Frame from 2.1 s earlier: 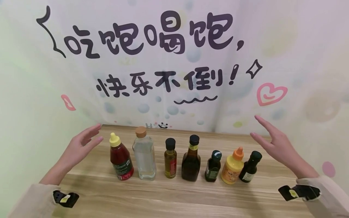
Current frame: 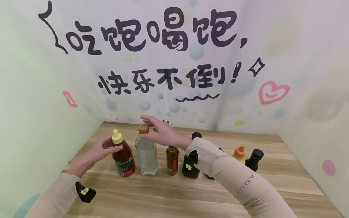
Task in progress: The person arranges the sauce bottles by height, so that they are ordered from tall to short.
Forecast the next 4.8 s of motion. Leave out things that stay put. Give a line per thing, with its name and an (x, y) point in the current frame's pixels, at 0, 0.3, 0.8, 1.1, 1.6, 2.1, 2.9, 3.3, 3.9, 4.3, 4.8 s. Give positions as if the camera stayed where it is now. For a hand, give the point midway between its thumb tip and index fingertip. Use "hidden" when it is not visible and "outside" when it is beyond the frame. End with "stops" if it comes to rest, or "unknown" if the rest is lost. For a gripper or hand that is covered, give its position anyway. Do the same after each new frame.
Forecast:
clear glass bottle with cork-colored cap: (146, 153) (146, 153) (146, 153) (146, 153) (147, 153) (147, 153) (143, 132) (138, 130) stops
right hand: (140, 126) (138, 129) (137, 131) (137, 131) (138, 132) (138, 131) (134, 108) (130, 108) stops

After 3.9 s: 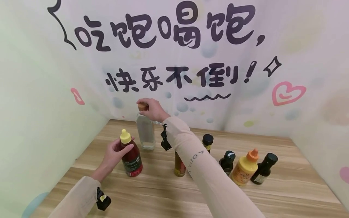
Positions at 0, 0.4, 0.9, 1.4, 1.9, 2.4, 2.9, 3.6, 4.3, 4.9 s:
clear glass bottle with cork-colored cap: (146, 128) (145, 128) (144, 129) (155, 130) stops
large dark brown bottle with black cap: (207, 145) (207, 145) (207, 145) (207, 145) (207, 145) (207, 145) (207, 145) (207, 145) (205, 162) (205, 162)
right hand: (138, 108) (137, 109) (137, 108) (139, 104) (153, 92) (172, 94) (185, 113) (202, 133) (203, 141) (203, 141)

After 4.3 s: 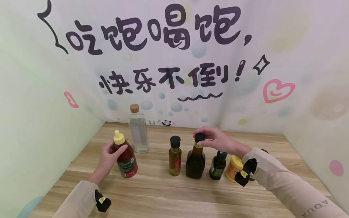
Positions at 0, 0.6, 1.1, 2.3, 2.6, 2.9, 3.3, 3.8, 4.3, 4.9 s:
red sauce bottle with yellow nozzle: (125, 157) (125, 157) (125, 157) (125, 157) (125, 157) (125, 158) (128, 159) (135, 154) (146, 147) (156, 139)
left hand: (126, 142) (126, 142) (126, 142) (126, 142) (125, 141) (127, 141) (130, 142) (139, 136) (149, 130) (160, 123)

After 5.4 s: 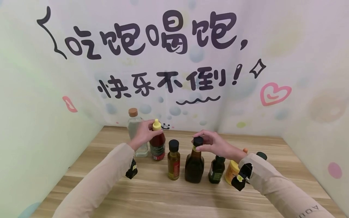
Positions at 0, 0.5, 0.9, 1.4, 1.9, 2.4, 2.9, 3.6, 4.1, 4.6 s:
left hand: (161, 128) (160, 125) (160, 123) (159, 123) (158, 119) (154, 118) (161, 121) (178, 138) (178, 145) (177, 149)

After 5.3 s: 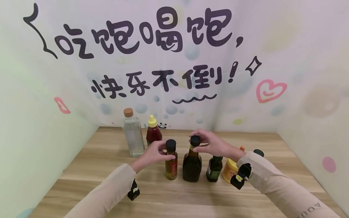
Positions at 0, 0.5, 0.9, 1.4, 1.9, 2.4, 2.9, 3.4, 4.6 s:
large dark brown bottle with black cap: (192, 162) (192, 162) (192, 163) (193, 160) (191, 150) (184, 141) (177, 139) (173, 138) (172, 136)
right hand: (190, 143) (190, 143) (189, 143) (190, 141) (188, 131) (180, 121) (172, 122) (168, 123) (168, 117)

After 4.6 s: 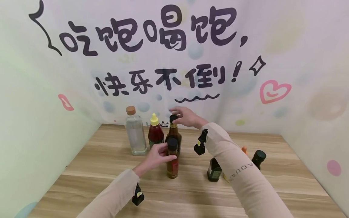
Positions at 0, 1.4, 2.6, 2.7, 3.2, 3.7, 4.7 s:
right hand: (170, 116) (211, 123) (234, 149) (235, 150) (236, 153) stops

